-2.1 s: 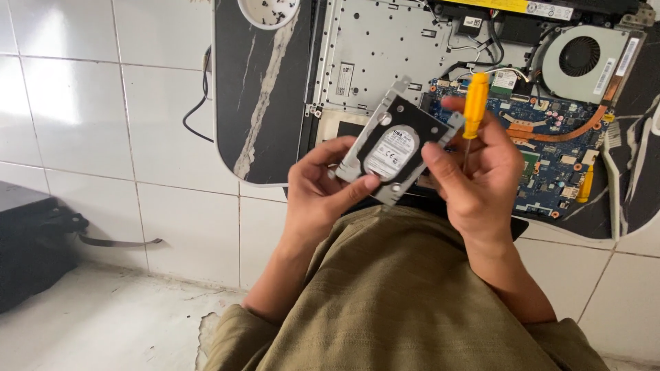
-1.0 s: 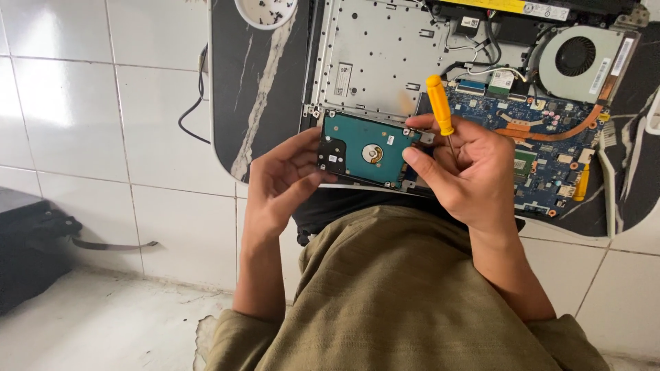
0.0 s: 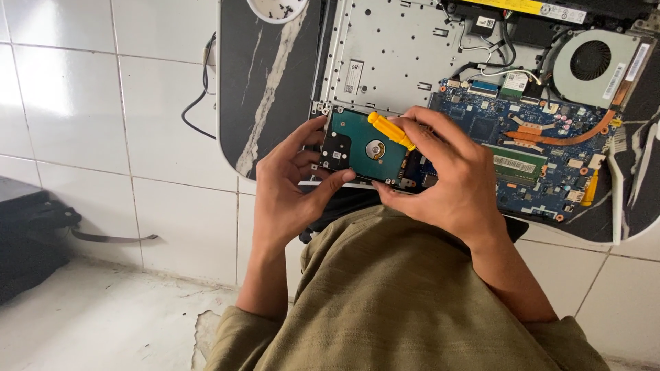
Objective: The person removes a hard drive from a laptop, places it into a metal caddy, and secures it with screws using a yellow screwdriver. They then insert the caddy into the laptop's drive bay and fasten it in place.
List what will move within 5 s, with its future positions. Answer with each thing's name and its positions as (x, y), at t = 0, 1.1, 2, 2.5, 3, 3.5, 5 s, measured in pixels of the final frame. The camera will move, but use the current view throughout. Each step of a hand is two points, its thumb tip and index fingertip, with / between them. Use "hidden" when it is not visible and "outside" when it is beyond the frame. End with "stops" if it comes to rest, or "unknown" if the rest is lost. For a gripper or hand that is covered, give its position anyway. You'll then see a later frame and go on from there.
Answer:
2.5-inch hard drive: (365, 147) (378, 152) (375, 155) (353, 148) (357, 152) (360, 151) (358, 144)
perforated metal drive caddy: hidden (381, 150) (395, 120) (502, 113) (518, 152) (530, 167) (358, 144)
yellow-handled screwdriver: (394, 133) (437, 139) (459, 137) (608, 113) (638, 125) (654, 99) (441, 144)
left hand: (354, 171)/(329, 122) (343, 149)/(332, 137) (325, 151)/(314, 131) (328, 152)/(315, 114) (329, 156)/(314, 131) (331, 140)/(329, 110) (339, 147)/(330, 131)
right hand: (375, 177)/(396, 122) (384, 194)/(433, 121) (402, 180)/(462, 123) (486, 167)/(584, 110) (527, 201)/(589, 106) (555, 220)/(601, 111) (390, 195)/(431, 121)

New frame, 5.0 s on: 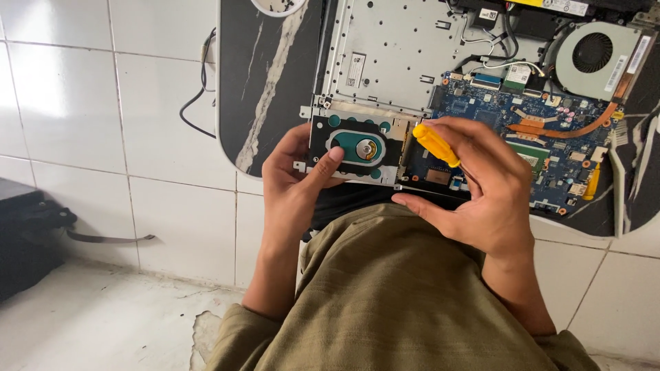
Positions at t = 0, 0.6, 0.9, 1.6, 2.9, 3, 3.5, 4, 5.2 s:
2.5-inch hard drive: (358, 147) (364, 142) (366, 139) (372, 141) (386, 160) (386, 159) (386, 157) (392, 159) (375, 160)
perforated metal drive caddy: (358, 147) (364, 142) (366, 139) (372, 141) (386, 160) (386, 159) (386, 157) (392, 159) (447, 138)
yellow-handled screwdriver: (439, 147) (480, 150) (646, 173) (643, 168) (450, 177) (458, 162) (458, 173) (480, 164) (557, 151)
left hand: (339, 150)/(330, 134) (351, 147)/(324, 117) (357, 146)/(327, 117) (379, 161)/(335, 122) (361, 163)/(353, 136) (361, 163)/(356, 137) (357, 163)/(344, 132) (311, 141)/(350, 126) (338, 154)/(347, 180)
right hand: (389, 198)/(430, 125) (437, 178)/(477, 124) (577, 165)/(624, 139) (597, 155)/(610, 144) (438, 174)/(472, 183) (451, 167)/(465, 172) (396, 224)/(457, 169) (401, 195)/(469, 175) (447, 187)/(529, 158)

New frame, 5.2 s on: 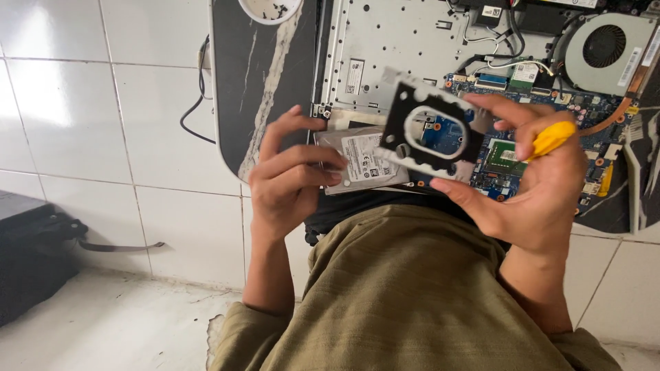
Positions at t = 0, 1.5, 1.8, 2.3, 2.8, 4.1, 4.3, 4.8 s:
2.5-inch hard drive: (361, 158) (359, 153) (378, 156) (369, 159) (367, 152) (362, 158) (372, 158) (365, 154)
perforated metal drive caddy: (435, 131) (441, 121) (472, 118) (414, 139) (373, 152) (422, 139) (400, 163) (410, 154)
yellow-handled screwdriver: (550, 140) (556, 152) (587, 151) (501, 154) (432, 163) (520, 156) (485, 173) (514, 161)
left hand: (323, 154)/(334, 180) (362, 181)/(333, 101) (376, 177)/(367, 103) (385, 195)/(353, 104) (349, 182)/(305, 103) (360, 185)/(327, 100) (361, 185)/(319, 96) (363, 183)/(320, 94)
right hand: (437, 182)/(520, 149) (440, 168)/(514, 154) (465, 170)/(552, 155) (410, 182)/(474, 159) (379, 190)/(409, 127) (418, 184)/(478, 136) (410, 200)/(471, 183) (424, 195)/(490, 179)

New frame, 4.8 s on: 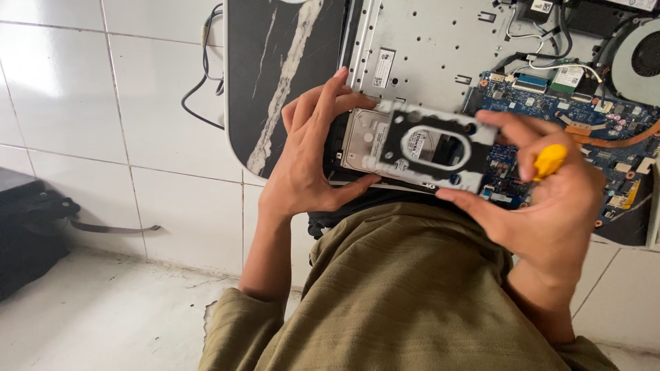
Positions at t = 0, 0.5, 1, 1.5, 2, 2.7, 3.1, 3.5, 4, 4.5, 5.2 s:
perforated metal drive caddy: (433, 147) (522, 114) (488, 118) (635, 135) (617, 164) (553, 148) (566, 152) (561, 166) (593, 184) (657, 202) (656, 207)
yellow-handled screwdriver: (549, 162) (647, 165) (616, 159) (646, 156) (618, 177) (624, 165) (607, 156) (605, 157) (630, 167) outside (633, 201)
left hand: (380, 176)/(343, 77) (382, 178)/(369, 108) (381, 173)/(372, 112) (397, 177)/(391, 113) (401, 172)/(399, 113) (394, 172)/(388, 114) (392, 171)/(386, 118) (383, 167)/(385, 132) (388, 172)/(394, 142) (393, 171)/(399, 141) (396, 176)/(402, 146)
right hand: (444, 192)/(519, 179) (511, 170)/(613, 164) (482, 175)/(577, 164) outside/(593, 134) (647, 229)/(602, 193) (594, 218)/(563, 181) (613, 206)/(558, 152) (605, 223)/(562, 163) (631, 235)/(594, 152) outside/(630, 177) outside/(654, 210)

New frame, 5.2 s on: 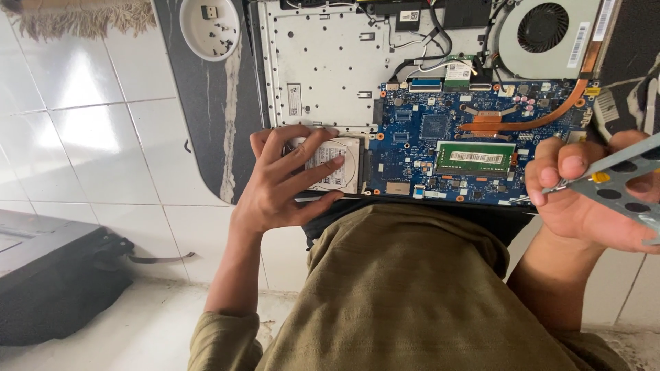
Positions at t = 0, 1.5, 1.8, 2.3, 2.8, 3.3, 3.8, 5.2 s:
yellow-handled screwdriver: (600, 178) (630, 164) (629, 167) (604, 169) (617, 170) (606, 173) (605, 177) (626, 180)
left hand: (345, 189)/(340, 162) (347, 201)/(341, 133) (347, 198)/(343, 136) (347, 200)/(341, 138) (322, 164)/(317, 140) (338, 188)/(326, 132) (339, 188)/(341, 141) (336, 187)/(343, 154)
right hand: (654, 207)/(623, 185) outside/(592, 173) outside/(610, 182) outside/(612, 180) outside/(635, 195) outside/(630, 165) outside/(635, 197) outside/(637, 156)

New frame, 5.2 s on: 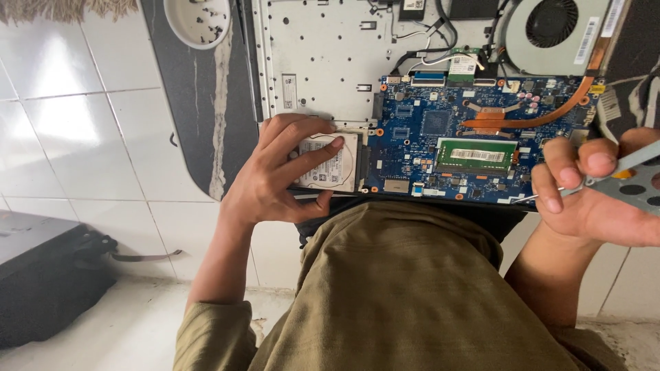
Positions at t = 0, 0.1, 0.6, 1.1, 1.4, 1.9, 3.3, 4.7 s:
2.5-inch hard drive: (323, 161) (323, 163) (324, 165) (323, 160) (322, 158) (323, 155) (328, 139) (340, 148)
perforated metal drive caddy: (631, 182) (635, 184) (628, 182) (631, 181) (628, 180) (627, 183) (343, 139) (340, 148)
yellow-handled screwdriver: (622, 174) (622, 173) (619, 173) (621, 173) (619, 172) (618, 174) (398, 152) (471, 173)
left hand: (331, 181)/(339, 147) (331, 185)/(338, 150) (335, 185)/(340, 150) (330, 177)/(339, 143) (328, 177)/(339, 144) (328, 174)/(341, 140) (313, 185)/(249, 102) (301, 166)/(286, 114)
right hand: outside/(634, 150) outside/(633, 155) outside/(633, 148) outside/(634, 150) outside/(631, 147) outside/(630, 151) (355, 177)/(372, 104) (403, 177)/(456, 177)

